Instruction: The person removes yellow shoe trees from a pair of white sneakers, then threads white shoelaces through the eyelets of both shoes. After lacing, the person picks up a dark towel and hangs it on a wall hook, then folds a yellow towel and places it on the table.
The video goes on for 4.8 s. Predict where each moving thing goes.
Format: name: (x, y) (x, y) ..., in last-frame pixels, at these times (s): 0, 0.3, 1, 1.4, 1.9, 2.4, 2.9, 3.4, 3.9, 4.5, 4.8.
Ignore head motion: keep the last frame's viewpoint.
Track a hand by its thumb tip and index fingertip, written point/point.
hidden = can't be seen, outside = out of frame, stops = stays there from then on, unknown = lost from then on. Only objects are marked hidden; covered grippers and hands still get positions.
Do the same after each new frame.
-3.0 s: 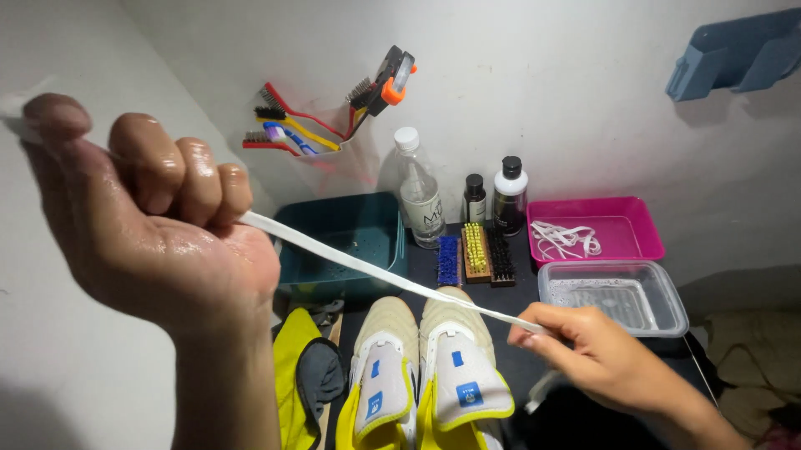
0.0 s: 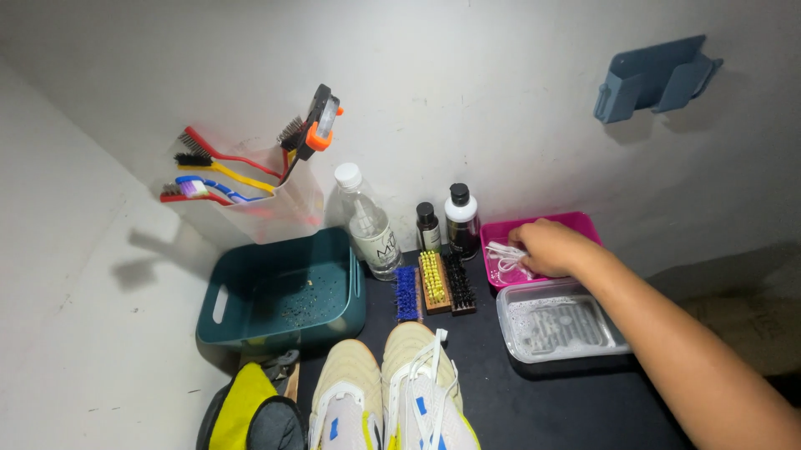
white shoelace: (508, 259) (530, 240) (549, 242) (547, 243) (555, 232) (520, 239) (548, 223) (545, 246) (480, 270) (516, 244) (535, 237)
right hand: (520, 262)/(515, 246) (547, 222)/(546, 236) (570, 225)/(557, 222) (567, 225)/(553, 219) (576, 227)/(574, 233) (548, 245)/(547, 249) (570, 167)/(559, 167) (581, 221)/(565, 229) (519, 237)/(502, 247) (542, 174)/(525, 179) (552, 172)/(539, 179)

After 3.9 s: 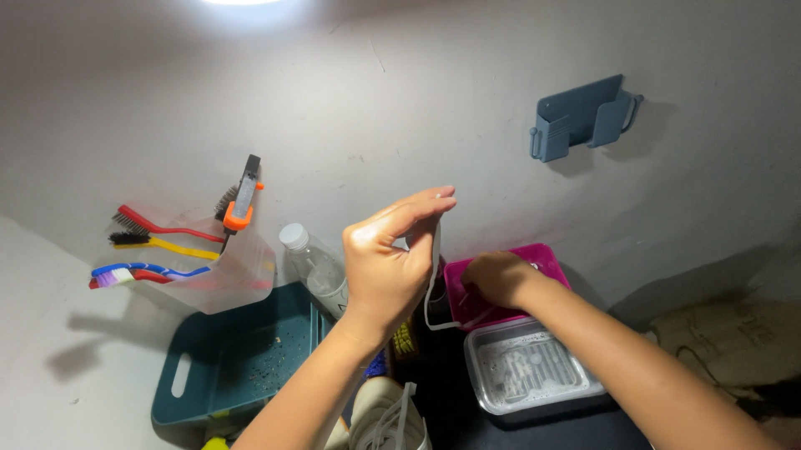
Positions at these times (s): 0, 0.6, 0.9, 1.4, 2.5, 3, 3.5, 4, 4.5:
white shoelace: (441, 323) (472, 293) (488, 286) (478, 249) (500, 305) (485, 298) (493, 267) (503, 249) (505, 252)
left hand: (434, 208)/(454, 204) (471, 219)/(469, 208) (487, 209)/(486, 197) (460, 143)/(464, 131) (499, 217)/(507, 220) (434, 161)/(453, 157) (470, 209)/(484, 218) (456, 194)/(472, 191) (451, 155)/(468, 146)
right hand: (482, 279)/(468, 289) (485, 222)/(469, 229) (491, 222)/(481, 230) (469, 257)/(460, 246) (527, 247)/(506, 232) (522, 244)/(508, 251) (541, 248)/(502, 235) (514, 258)/(515, 234) (491, 275)/(490, 295)

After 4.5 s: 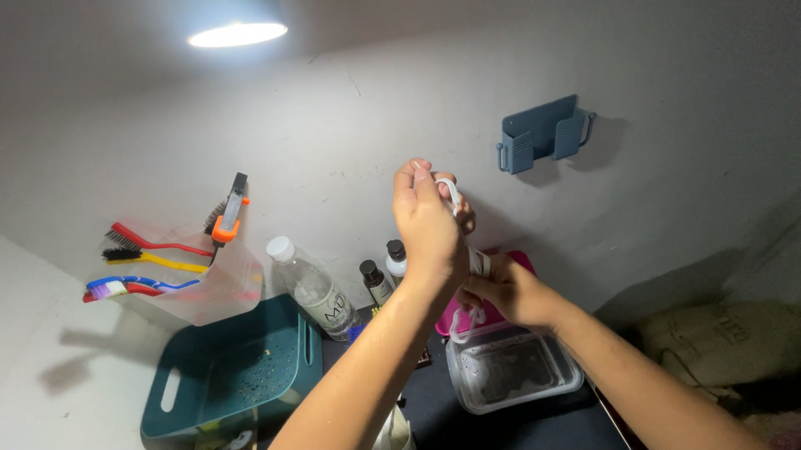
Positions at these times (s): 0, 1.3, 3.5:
white shoelace: (473, 260) (417, 313) outside
left hand: (416, 172)/(431, 164) (405, 339)/(388, 357) outside
right hand: (459, 281)/(458, 299) (417, 316)/(424, 344) outside

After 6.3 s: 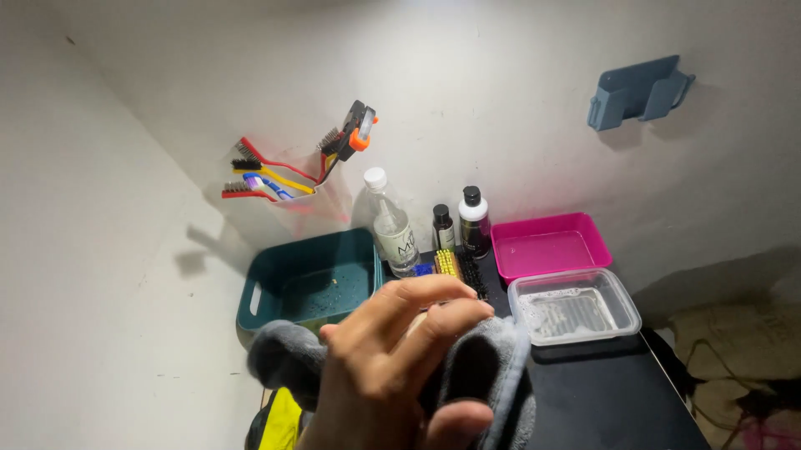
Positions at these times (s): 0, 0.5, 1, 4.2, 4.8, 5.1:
dark grey towel: (469, 375) (487, 410) (449, 349) (628, 215) stops
yellow towel with grey back: (280, 421) (280, 421) (280, 421) (299, 383) (177, 448) outside
left hand: (479, 408)/(485, 311) (466, 416)/(488, 338) (379, 278)/(391, 273) (300, 434)/(271, 420) (247, 424)/(238, 398) (174, 381)/(163, 358)

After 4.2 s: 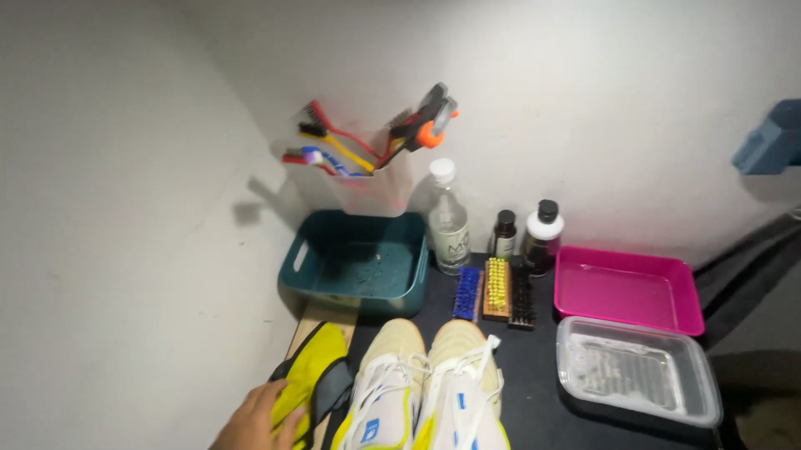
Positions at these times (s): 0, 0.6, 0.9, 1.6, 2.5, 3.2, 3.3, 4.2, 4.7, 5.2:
yellow towel with grey back: (310, 373) (258, 418) (190, 444) (227, 365) (361, 420) (368, 406) (366, 439) outside (384, 440) (405, 435)
left hand: (307, 407)/(285, 384) (249, 408)/(244, 383) (181, 365)/(177, 336) (129, 436)/(128, 405) (266, 356)/(286, 339) (265, 344)/(269, 329) (253, 418)/(258, 406) outside (260, 385)/(273, 356) (316, 376)/(321, 377)
right hand: (739, 182)/(733, 169) (334, 428)/(320, 359) outside/(198, 410) (378, 281)/(383, 284) (513, 342)/(506, 338) (522, 333)/(515, 308) (538, 394)/(511, 385) outside (531, 392)/(525, 371) (519, 395)/(498, 378)

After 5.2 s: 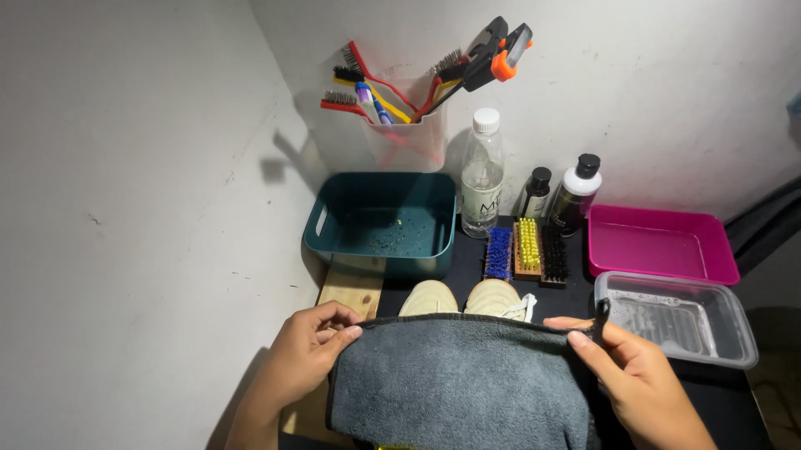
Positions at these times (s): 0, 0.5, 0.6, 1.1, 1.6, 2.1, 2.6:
yellow towel with grey back: (463, 381) (459, 377) (455, 365) (436, 323) (433, 349) (352, 345) (334, 346)
left hand: (361, 329)/(365, 330) (338, 354)/(337, 328) (327, 346)/(326, 313) (482, 418)/(461, 287) (383, 389)/(402, 341) (291, 358)/(275, 359) (339, 396)/(317, 378)
right hand: (574, 339)/(547, 326) (584, 351)/(582, 317) (589, 329)/(591, 291) (466, 348)/(486, 270) (467, 306)/(446, 253) (395, 306)/(378, 251) (343, 279)/(315, 246)

